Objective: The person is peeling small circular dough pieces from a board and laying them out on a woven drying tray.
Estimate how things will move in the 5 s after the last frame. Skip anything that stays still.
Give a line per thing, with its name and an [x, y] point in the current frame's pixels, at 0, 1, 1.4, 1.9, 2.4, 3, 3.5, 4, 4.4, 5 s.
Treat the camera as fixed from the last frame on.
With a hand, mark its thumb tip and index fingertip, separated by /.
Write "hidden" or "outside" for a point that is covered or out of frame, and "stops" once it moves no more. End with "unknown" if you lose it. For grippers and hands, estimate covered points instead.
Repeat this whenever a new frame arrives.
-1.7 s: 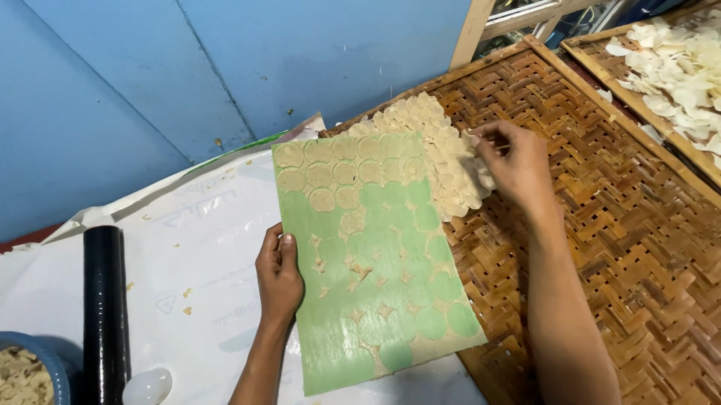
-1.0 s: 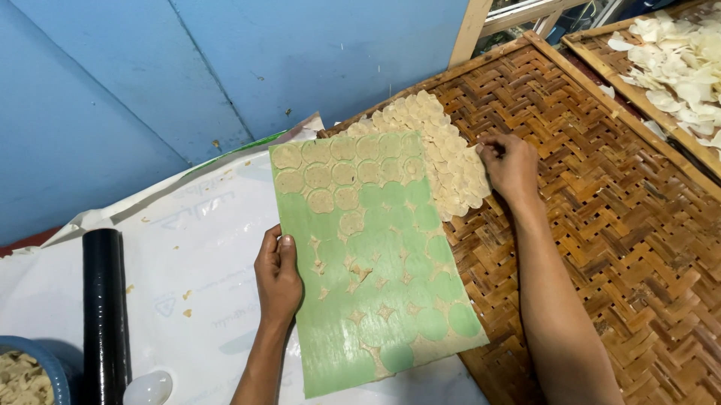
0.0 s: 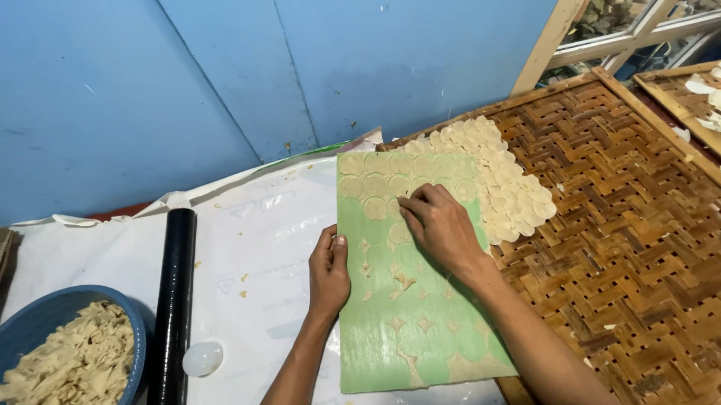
round dough piece: [375, 208] [400, 216] [483, 172] [535, 171] [533, 174] hidden hidden hidden hidden hidden
round dough piece: [397, 208] [397, 208] [397, 208] [397, 208] [397, 208] [397, 208] [378, 209] [381, 211] [378, 211] [528, 162]
right hand: [405, 211]/[401, 204] [407, 217]/[405, 211] [488, 173]/[488, 168] [537, 167]/[537, 163] [540, 167]/[540, 162] [519, 148]/[516, 143] [388, 217]/[384, 208] [387, 214]/[388, 204] [383, 217]/[382, 214] [536, 164]/[536, 160]

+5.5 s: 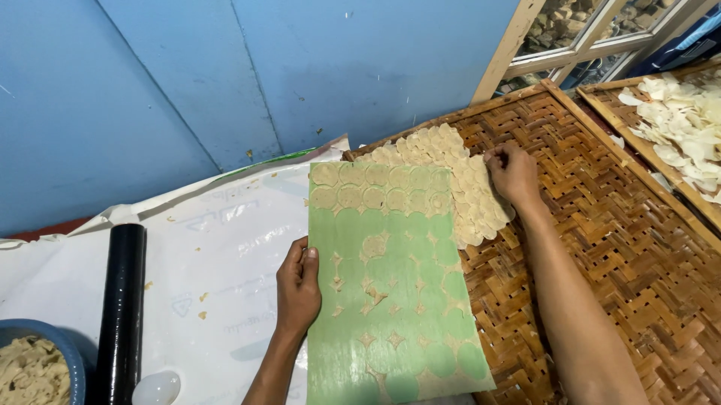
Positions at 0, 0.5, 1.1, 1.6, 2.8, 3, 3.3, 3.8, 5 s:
round dough piece: [373, 197] [373, 197] [368, 198] [374, 194] [472, 155] [478, 150] [478, 151] hidden hidden
right hand: [488, 159]/[490, 158] [475, 163]/[482, 148] [383, 205]/[379, 197] [378, 200]/[379, 191] [468, 162]/[469, 161] [475, 153]/[479, 151] [474, 149]/[475, 148] [448, 145]/[452, 131] [354, 204]/[352, 198]

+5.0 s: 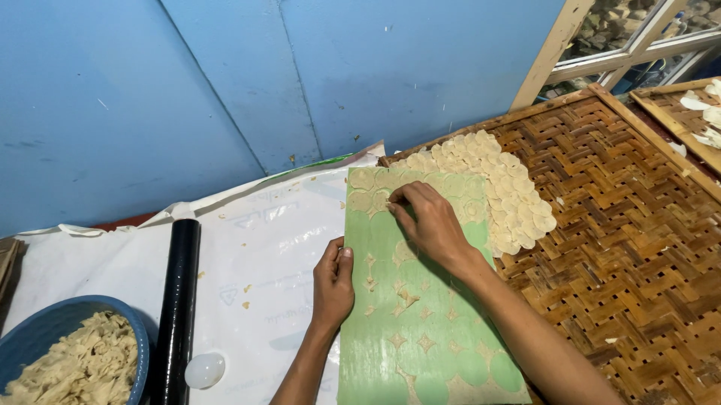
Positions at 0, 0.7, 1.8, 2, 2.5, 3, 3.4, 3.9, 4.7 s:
round dough piece: [384, 200] [384, 202] [516, 147] [515, 147] hidden hidden hidden hidden hidden
round dough piece: [360, 200] [360, 200] [360, 200] [360, 200] [360, 200] [361, 201] [362, 199] [362, 199] [510, 137]
right hand: [394, 208]/[392, 202] [397, 206]/[395, 195] [515, 147]/[523, 145] [516, 148]/[517, 146] [427, 173]/[421, 160] [366, 208]/[362, 198] [363, 204]/[366, 198] [360, 204]/[363, 199] [510, 138]/[513, 140]

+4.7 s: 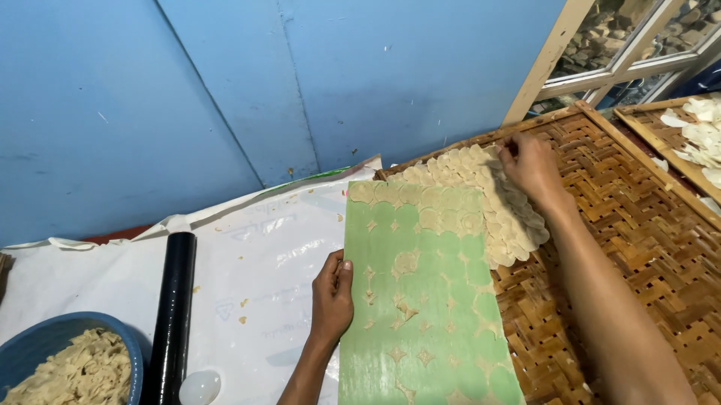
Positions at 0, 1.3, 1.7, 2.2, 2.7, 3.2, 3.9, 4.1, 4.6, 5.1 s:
round dough piece: [429, 218] [429, 218] [431, 219] [433, 219] [434, 218] [435, 221] [491, 143] [497, 142] [495, 144] hidden
right hand: [503, 152]/[506, 154] [498, 152]/[500, 144] [426, 199]/[423, 193] [435, 225]/[434, 216] [436, 220]/[437, 215] [446, 219]/[446, 212] [502, 145]/[498, 142] [499, 143]/[500, 138] [503, 139]/[500, 141] [501, 126]/[505, 134]

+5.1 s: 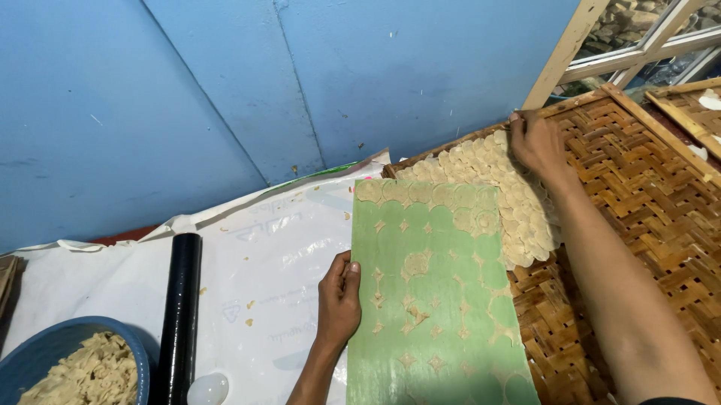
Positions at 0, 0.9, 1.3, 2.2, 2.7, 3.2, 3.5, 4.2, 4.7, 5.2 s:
round dough piece: [367, 190] [363, 192] [363, 192] [380, 202] [525, 138] [519, 130] [519, 130] hidden hidden hidden
right hand: [516, 115]/[519, 123] [377, 202]/[368, 184] [372, 199]/[368, 190] [388, 198]/[387, 192] [533, 139]/[533, 134] [524, 129]/[522, 126] [523, 126]/[528, 124] [518, 126]/[529, 113] [393, 208]/[389, 198] [380, 202]/[382, 195]

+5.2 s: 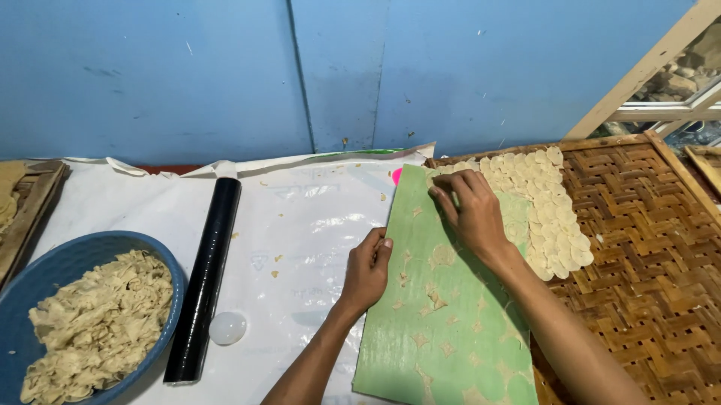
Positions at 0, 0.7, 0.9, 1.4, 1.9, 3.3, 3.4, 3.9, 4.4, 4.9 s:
round dough piece: [435, 180] [437, 177] [440, 176] [466, 176] [439, 195] [449, 188] stops
round dough piece: hidden hidden hidden hidden hidden [466, 189] [467, 187] [468, 184] [471, 176] [564, 159]
right hand: [434, 188]/[436, 181] [435, 184]/[437, 183] [441, 183]/[443, 181] [483, 169]/[477, 167] [447, 208]/[437, 203] [460, 196]/[462, 195] [462, 192]/[463, 192] [472, 191]/[470, 192] [471, 190]/[477, 185] [569, 159]/[574, 156]

